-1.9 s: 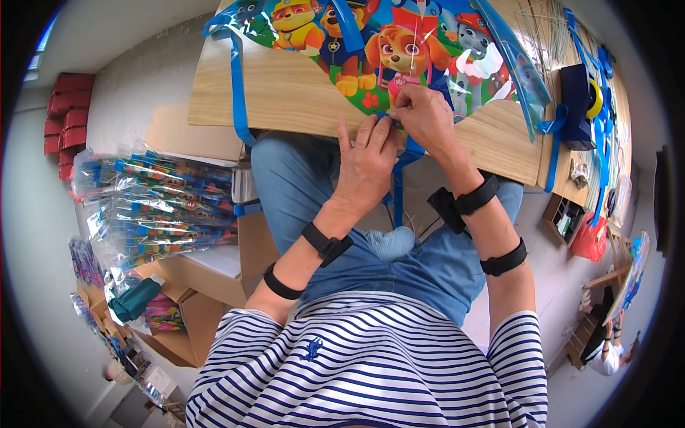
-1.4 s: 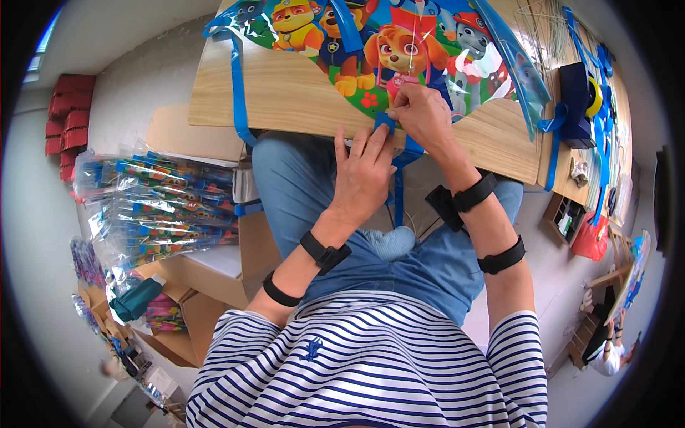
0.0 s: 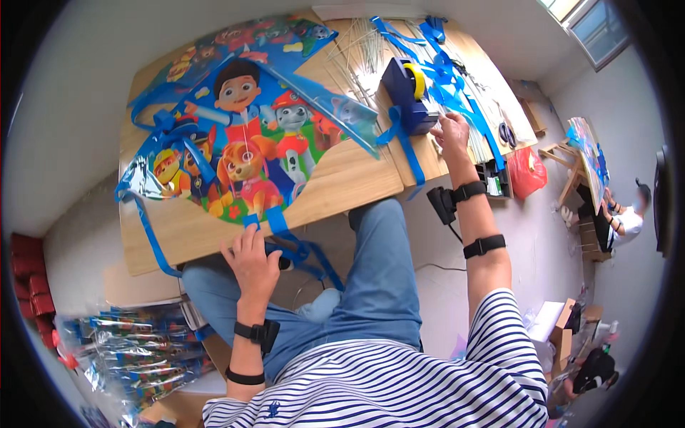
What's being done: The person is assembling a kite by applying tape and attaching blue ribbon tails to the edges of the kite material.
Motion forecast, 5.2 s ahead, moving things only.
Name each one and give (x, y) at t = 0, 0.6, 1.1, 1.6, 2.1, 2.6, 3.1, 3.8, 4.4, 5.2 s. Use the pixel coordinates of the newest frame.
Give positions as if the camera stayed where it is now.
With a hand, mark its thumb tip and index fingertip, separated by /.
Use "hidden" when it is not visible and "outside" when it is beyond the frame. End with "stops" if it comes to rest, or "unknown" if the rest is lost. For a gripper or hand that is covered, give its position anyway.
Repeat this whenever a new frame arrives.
strip of clear tape: hidden hidden hidden (428, 127) (359, 157) (255, 208) stops
right hand: (441, 113)/(447, 113) (437, 111)/(436, 113) (444, 133)/(435, 137) (429, 127)/(429, 128) (421, 122)/(423, 120) (254, 195)/(259, 196) (254, 204)/(260, 203) (259, 203)/(259, 201) stops

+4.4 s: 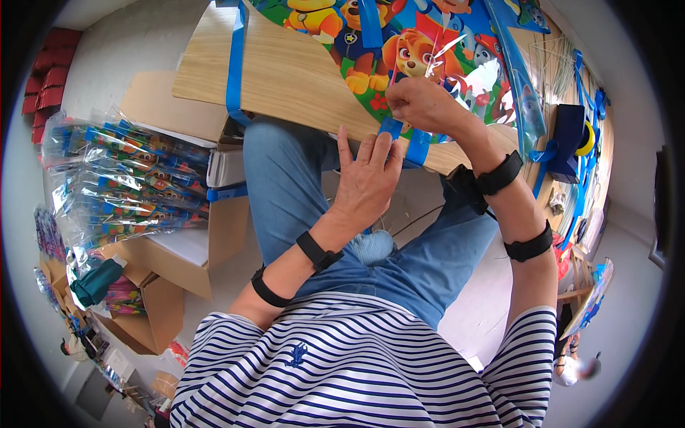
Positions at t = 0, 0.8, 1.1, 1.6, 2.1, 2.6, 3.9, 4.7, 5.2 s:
strip of clear tape: hidden hidden hidden hidden hidden hidden (552, 173) (471, 139) (400, 123)
left hand: (390, 177)/(398, 143) (388, 179)/(397, 143) (390, 180)/(397, 143) (389, 181)/(395, 144) (383, 177)/(392, 143) (371, 172)/(381, 137) (371, 172)/(381, 136) (386, 180)/(392, 144) (384, 188)/(381, 170)
right hand: (398, 110)/(402, 107) (397, 107)/(400, 103) (406, 81)/(417, 73) (388, 115)/(404, 109) (551, 135)/(553, 139) (572, 163)/(568, 165) (553, 171)/(553, 175) (478, 128)/(480, 133) (407, 110)/(410, 108)

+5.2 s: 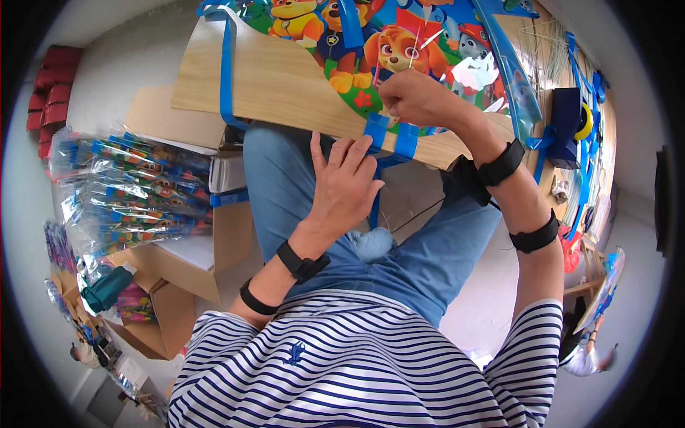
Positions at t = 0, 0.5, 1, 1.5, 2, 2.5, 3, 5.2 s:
blue ribbon tail: (351, 19) (351, 19) (351, 19) (351, 19) (351, 19) (351, 19) (336, 98) (375, 193)
left hand: (376, 184)/(371, 166) (383, 182)/(372, 172) (388, 178)/(379, 163) (388, 178)/(382, 159) (386, 172)/(381, 153) (390, 175)/(388, 148) (343, 111)/(341, 103) (345, 110)/(339, 68)
right hand: (395, 106)/(397, 103) (390, 108)/(395, 107) (390, 110)/(394, 108) (396, 100)/(410, 93) (384, 103)/(400, 101) (359, 70)/(363, 46) (386, 136)/(372, 134) (593, 126)/(599, 130)

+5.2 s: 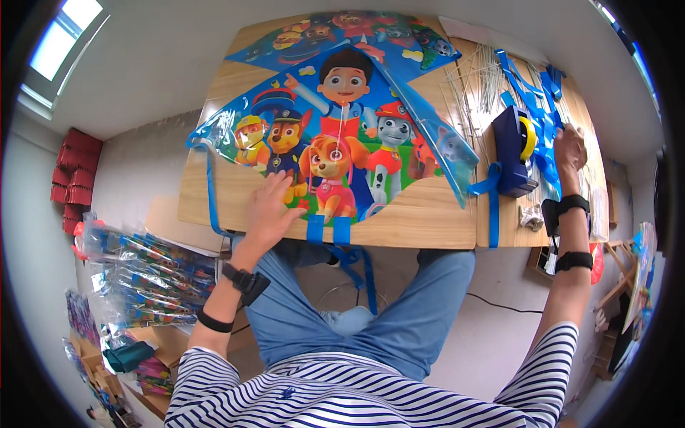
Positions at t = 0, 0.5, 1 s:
cartoon-print plastic kite: (336, 134) (332, 178) (283, 206)
left hand: (301, 213)/(290, 181) (310, 287)/(293, 251) (253, 170)/(232, 131)
right hand: (555, 130)/(564, 129) (405, 135)/(420, 123) (394, 168)/(396, 157)

